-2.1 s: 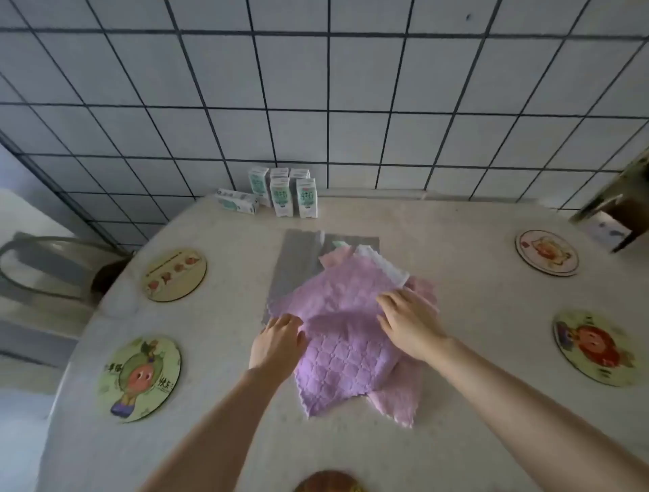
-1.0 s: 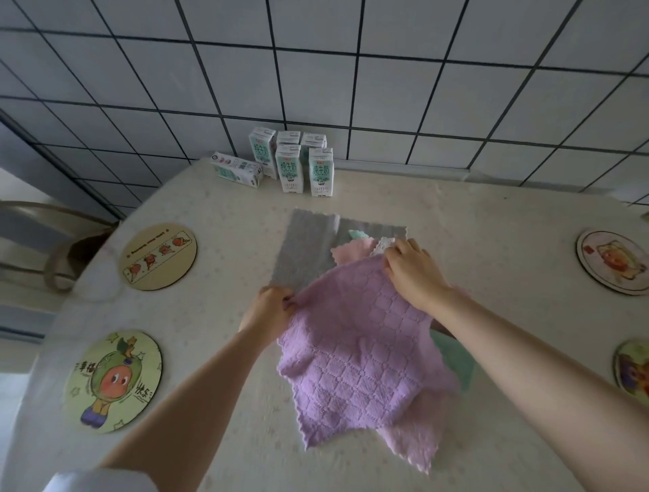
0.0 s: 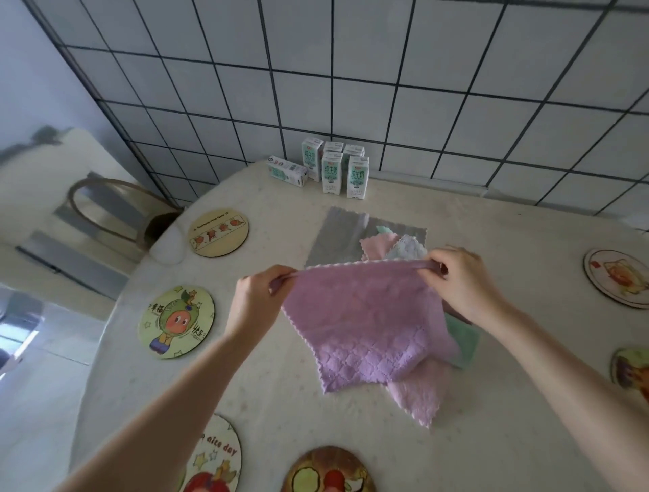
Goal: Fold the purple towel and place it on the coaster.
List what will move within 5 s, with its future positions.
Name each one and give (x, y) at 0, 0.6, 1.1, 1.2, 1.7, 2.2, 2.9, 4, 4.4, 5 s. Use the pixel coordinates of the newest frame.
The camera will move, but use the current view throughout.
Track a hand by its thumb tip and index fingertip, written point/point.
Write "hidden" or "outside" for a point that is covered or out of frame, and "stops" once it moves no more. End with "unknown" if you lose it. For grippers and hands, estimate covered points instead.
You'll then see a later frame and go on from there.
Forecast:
purple towel with gray back: (367, 320) (220, 249) (215, 333) (221, 345) (225, 398) (218, 394) (240, 368) (236, 362) (240, 363) (242, 364)
left hand: (291, 279)/(296, 270) (116, 208)/(124, 201) (145, 381)/(156, 367) (149, 408)/(161, 392) (129, 484)/(153, 469) (141, 400)/(148, 381) (182, 333)/(184, 331) (223, 418)/(234, 383) (218, 443)/(224, 395) (177, 436)/(173, 393)
right hand: (424, 270)/(438, 280) (313, 191)/(308, 188) (289, 377)/(275, 359) (292, 412)/(277, 389) outside/(282, 477) (291, 420)/(292, 412) (311, 344)/(312, 350) (285, 391)/(284, 365) (283, 438)/(265, 408) (318, 439)/(296, 411)

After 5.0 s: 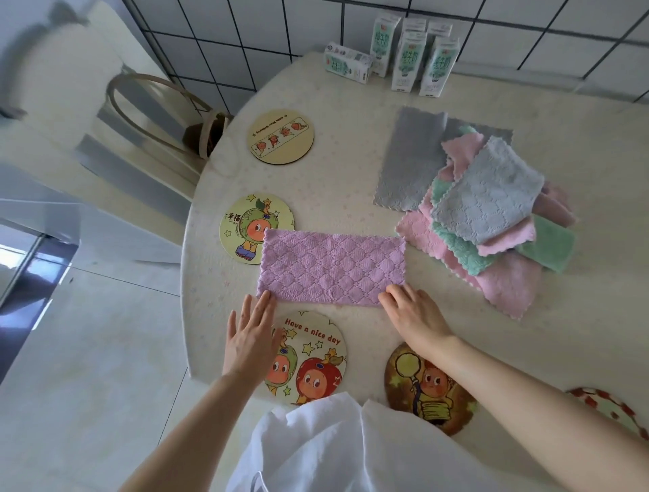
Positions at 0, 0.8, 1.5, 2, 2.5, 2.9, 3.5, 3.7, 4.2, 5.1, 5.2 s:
purple towel with gray back: (333, 268) (321, 293) (321, 328) (312, 306) (312, 305) (311, 303) (306, 297) (308, 301) (309, 304) (295, 199) (289, 172)
left hand: (282, 329)/(271, 294) (353, 343)/(356, 320) (314, 372)/(330, 346) (287, 311)/(293, 319) (286, 304)/(290, 317) (282, 302)/(283, 308) (308, 330)/(301, 297) (298, 334)/(288, 301) (288, 318)/(271, 304) (273, 189)/(285, 190) (264, 166)/(272, 170)
right hand: (415, 330)/(392, 307) (364, 348)/(357, 344) (379, 338)/(349, 332) (346, 303)/(365, 316) (333, 277)/(344, 286) (331, 273)/(337, 273) (323, 321)/(329, 292) (339, 319)/(342, 291) (346, 306)/(352, 291) (318, 206)/(315, 209) (315, 179)/(313, 179)

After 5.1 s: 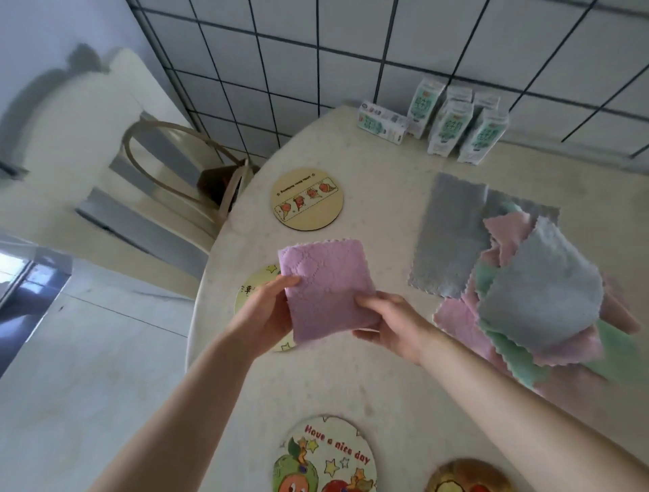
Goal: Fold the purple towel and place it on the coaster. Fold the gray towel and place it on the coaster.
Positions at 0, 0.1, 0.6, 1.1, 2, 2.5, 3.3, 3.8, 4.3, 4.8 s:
purple towel with gray back: (328, 289) (322, 254) (302, 196) stops
gray towel with purple back: (542, 289) (542, 289) (542, 289) (542, 289) (542, 289) (541, 288) (547, 288) (570, 292) (562, 235) (409, 312)
left hand: (305, 282)/(317, 279) (295, 249)/(301, 250) (277, 190)/(271, 192) (279, 199)/(272, 204) (438, 297)/(436, 291) (510, 300)/(501, 288) (525, 282)/(522, 284) (557, 303)/(559, 280) (492, 191)/(499, 195) (316, 336)/(342, 318)
right hand: (353, 299)/(348, 299) (350, 264)/(347, 263) (336, 198)/(333, 196) (344, 206)/(343, 207) (526, 324)/(522, 323) (574, 268)/(553, 250) (557, 241)/(534, 223) (614, 230)/(607, 226) outside (529, 336)/(519, 330)

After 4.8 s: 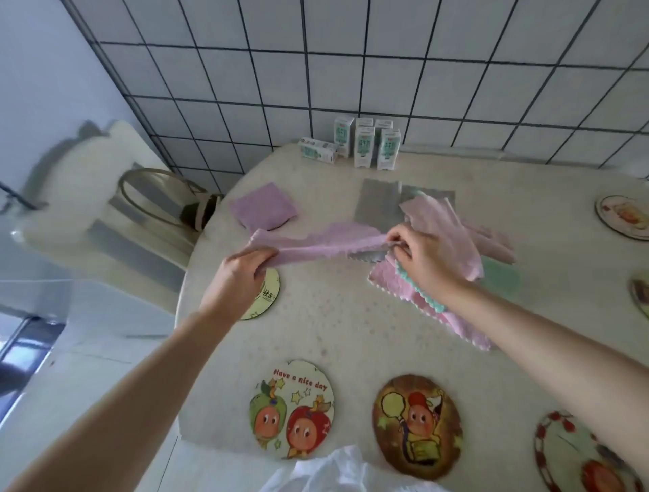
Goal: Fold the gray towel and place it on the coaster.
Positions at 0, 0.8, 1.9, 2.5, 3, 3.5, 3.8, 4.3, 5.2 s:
gray towel with purple back: (319, 243) (319, 352) (320, 334) (319, 332) (317, 331) (317, 334) (317, 334) (321, 336) (344, 386)
left hand: (259, 268)/(275, 253) (259, 406)/(265, 403) (259, 318)/(258, 320) (252, 312)/(250, 319) (325, 391)/(327, 354) (276, 402)/(268, 363) (275, 397)/(268, 360) (326, 393)/(321, 351) (325, 432)/(340, 408)
right hand: (398, 246)/(391, 244) (397, 407)/(402, 401) (379, 305)/(382, 307) (380, 300)/(385, 302) (361, 373)/(336, 346) (402, 388)/(376, 361) (402, 381)/(371, 356) (378, 366)/(367, 363) (403, 402)/(368, 394)

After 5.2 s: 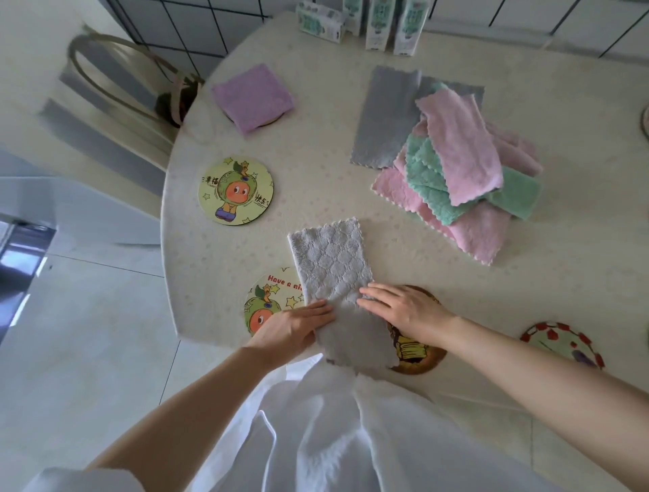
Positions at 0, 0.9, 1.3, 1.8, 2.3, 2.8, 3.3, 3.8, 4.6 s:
gray towel with purple back: (340, 292) (335, 261) (332, 259) (331, 250) (332, 260) (335, 260) (316, 230) (239, 190) (239, 189)
left hand: (319, 332)/(334, 312) (313, 257)/(313, 267) (306, 253)/(307, 269) (329, 281)/(328, 249) (295, 282)/(290, 253) (300, 259)/(303, 258) (288, 225)/(289, 228) (210, 192)/(209, 193) (212, 191)/(205, 182)
right hand: (398, 308)/(363, 300) (362, 262)/(378, 273) (361, 256)/(378, 268) (339, 277)/(339, 250) (367, 286)/(366, 259) (364, 257)/(372, 256) (336, 221)/(339, 223) (264, 180)/(263, 171) (311, 183)/(308, 180)

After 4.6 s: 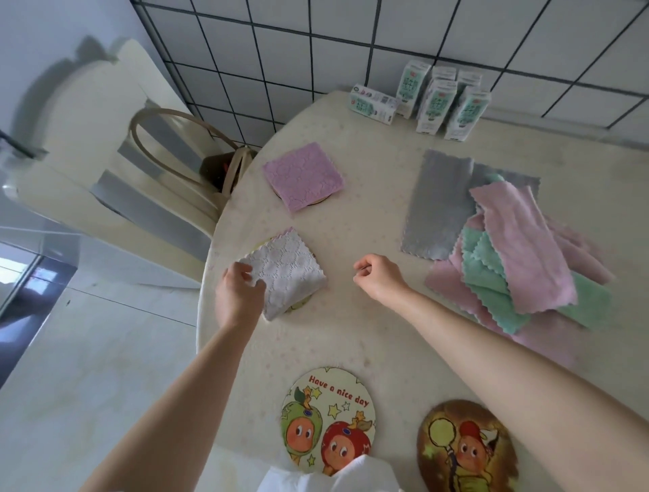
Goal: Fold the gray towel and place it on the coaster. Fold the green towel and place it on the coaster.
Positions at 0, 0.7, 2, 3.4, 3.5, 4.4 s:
green towel with pink back: (524, 246) (526, 245) (519, 209) (406, 412) (407, 415) (397, 373)
left hand: (259, 279)/(252, 268) (467, 305)/(468, 292) (517, 190)/(525, 185) outside outside/(331, 491) (334, 343)/(334, 343)
right hand: (362, 276)/(357, 270) (560, 313)/(547, 296) (582, 229)/(570, 227) outside outside (485, 357)/(482, 348)

